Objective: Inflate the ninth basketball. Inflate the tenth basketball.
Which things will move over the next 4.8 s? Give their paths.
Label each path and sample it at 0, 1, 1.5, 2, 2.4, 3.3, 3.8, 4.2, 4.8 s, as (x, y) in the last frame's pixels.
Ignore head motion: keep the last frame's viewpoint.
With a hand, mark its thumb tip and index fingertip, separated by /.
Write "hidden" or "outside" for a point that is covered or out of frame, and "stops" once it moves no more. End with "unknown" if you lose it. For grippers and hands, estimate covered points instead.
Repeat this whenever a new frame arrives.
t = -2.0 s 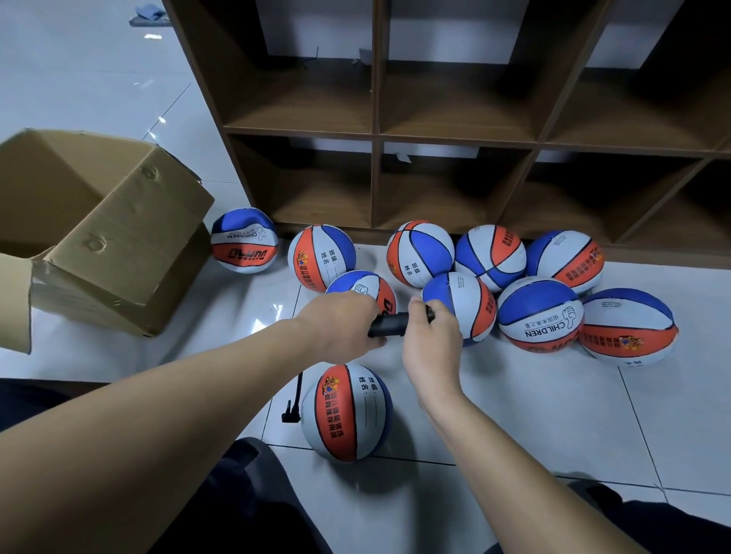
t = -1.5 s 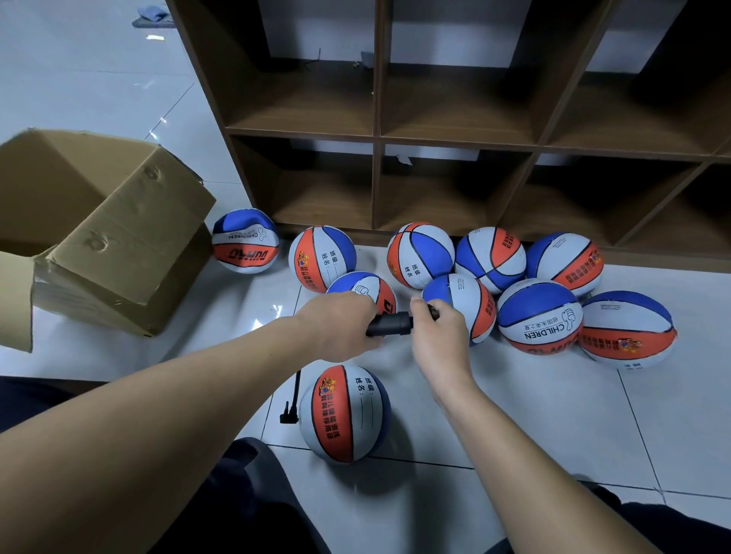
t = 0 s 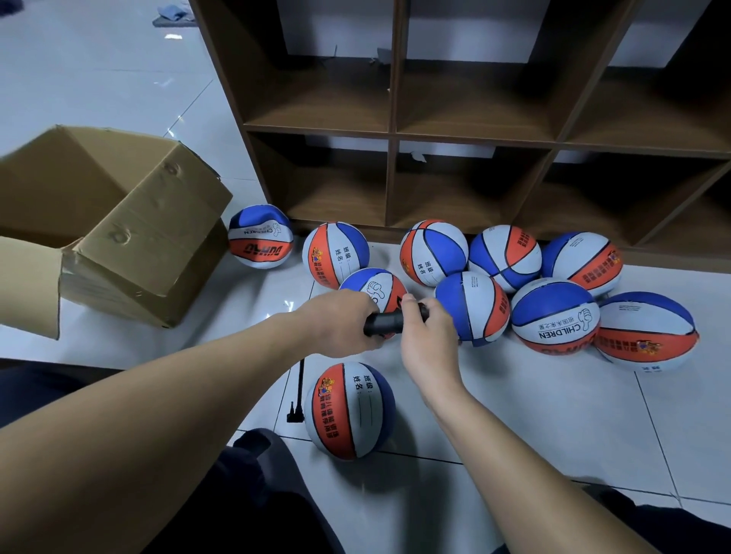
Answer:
black hand pump with hose: (375, 324) (302, 358) (357, 358) (368, 358) (322, 310) (157, 219) (158, 198) (166, 201) (175, 172)
round red, white and blue basketball: (349, 410) (369, 393) (384, 390) (392, 388) (403, 385) (234, 312) (248, 320) stops
crumpled red, white and blue basketball: (260, 236) (260, 236) (260, 236) (260, 236) (260, 236) (260, 236) (260, 236) (258, 235) (262, 209)
left hand: (383, 335)/(362, 335) (305, 380)/(294, 381) (367, 376)/(355, 372) (369, 372)/(365, 368) (328, 335)/(311, 328) (174, 245)/(166, 240) (177, 218)/(164, 216) (183, 220)/(169, 218) (191, 183)/(184, 190)
right hand: (413, 294)/(408, 316) (349, 432)/(366, 351) (357, 402)/(389, 345) (360, 418)/(394, 351) (381, 426)/(406, 339) (207, 335)/(230, 275) (229, 263)/(249, 231) (252, 219)/(274, 203) (244, 201)/(272, 182)

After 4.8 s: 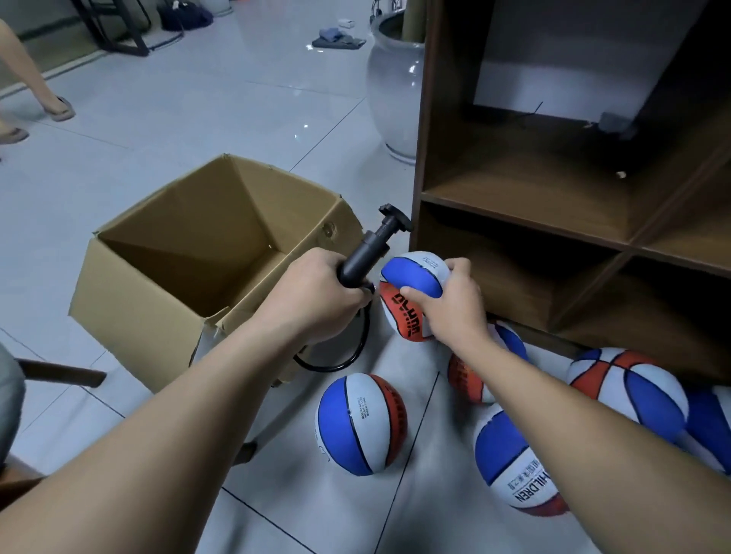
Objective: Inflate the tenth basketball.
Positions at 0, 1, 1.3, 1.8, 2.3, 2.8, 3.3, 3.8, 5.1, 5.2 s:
black hand pump with hose: (354, 270) outside outside outside outside (711, 540) outside outside outside outside
crumpled red, white and blue basketball: (416, 296) outside outside outside outside outside outside outside outside outside
left hand: (369, 287)/(358, 294) outside outside outside/(730, 545) outside outside outside outside outside outside
right hand: (404, 291)/(441, 271) outside outside outside outside outside outside outside outside outside

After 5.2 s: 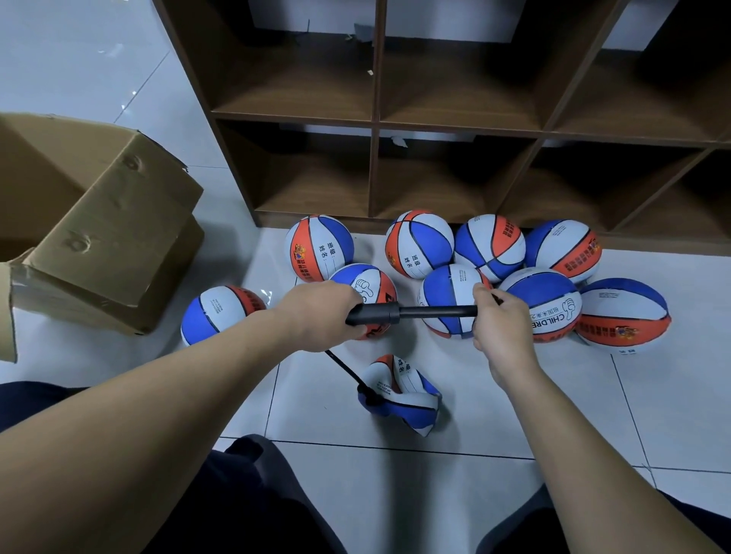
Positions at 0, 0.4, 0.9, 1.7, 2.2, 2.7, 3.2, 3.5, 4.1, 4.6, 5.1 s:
black hand pump with hose: (367, 314) (374, 313) (379, 316) (371, 308) (379, 313) stops
left hand: (362, 321)/(343, 319) (377, 318)/(360, 317) (384, 321)/(365, 320) (364, 311)/(353, 312) (381, 314)/(365, 315) (381, 316)/(365, 317) (369, 317)/(357, 317) (369, 313)/(358, 314) (385, 315)/(371, 313) (372, 316)/(357, 313) (374, 312)/(363, 312)
right hand: (479, 289)/(480, 312) (451, 283)/(451, 312) (427, 286)/(425, 314) (483, 284)/(479, 308) (436, 285)/(439, 315) (442, 294)/(453, 312) (491, 302)/(501, 316) (463, 292)/(469, 315) (432, 285)/(427, 311) (497, 292)/(504, 312) (456, 294)/(458, 315)

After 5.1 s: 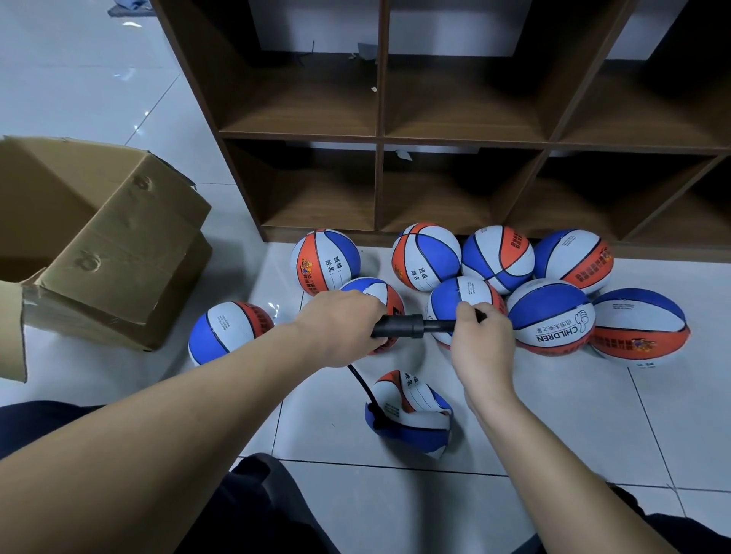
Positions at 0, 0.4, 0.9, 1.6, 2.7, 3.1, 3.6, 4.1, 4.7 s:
right hand: (465, 309)/(468, 331) (441, 304)/(436, 332) (496, 314)/(512, 327) (468, 316)/(470, 336) (512, 307)/(518, 326) (475, 307)/(471, 331) (446, 299)/(442, 328) (511, 300)/(524, 320) (466, 305)/(467, 329)

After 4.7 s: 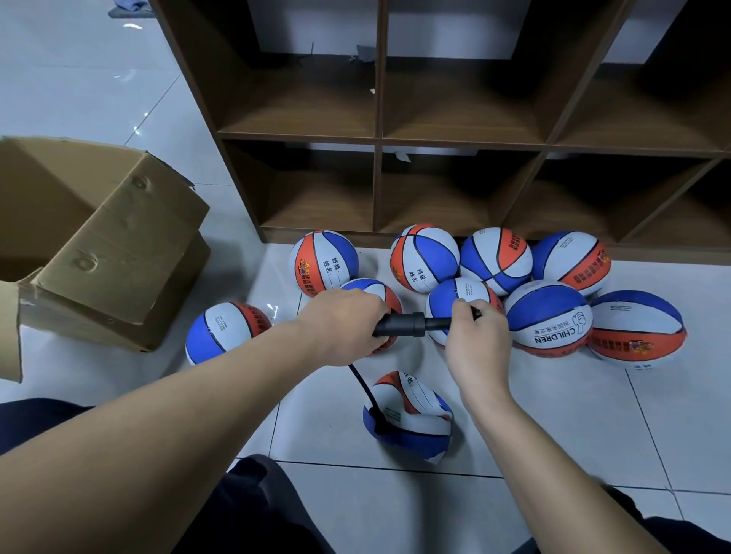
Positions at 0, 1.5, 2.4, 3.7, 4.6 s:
left hand: (380, 326)/(371, 329) (376, 324)/(369, 328) (385, 327)/(369, 323) (395, 330)/(385, 326) (387, 322)/(376, 322)
right hand: (463, 305)/(464, 330) (463, 296)/(464, 316) (484, 287)/(485, 305) (441, 296)/(441, 319) (476, 296)/(477, 318)

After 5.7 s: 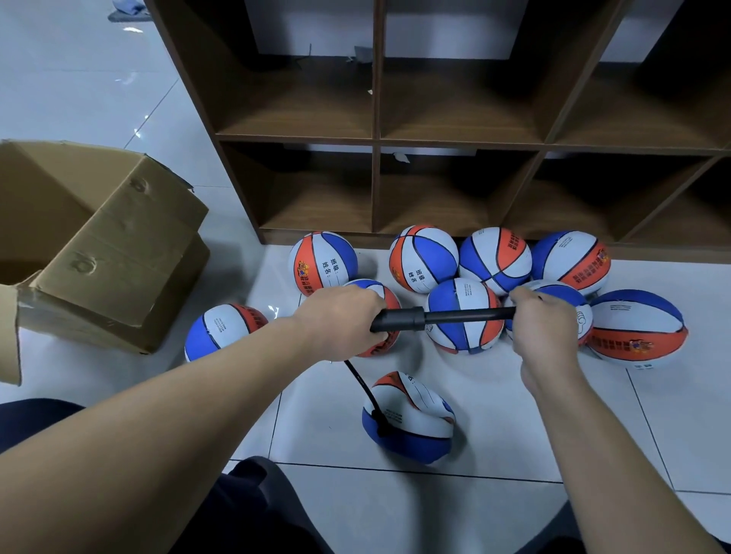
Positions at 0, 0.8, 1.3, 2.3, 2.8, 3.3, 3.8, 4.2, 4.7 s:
right hand: (516, 299)/(529, 315) (448, 305)/(448, 330) (447, 304)/(451, 327) (454, 306)/(454, 332) (443, 305)/(448, 328) (505, 300)/(505, 322) (454, 304)/(453, 330) (443, 301)/(446, 326) (511, 290)/(512, 307)

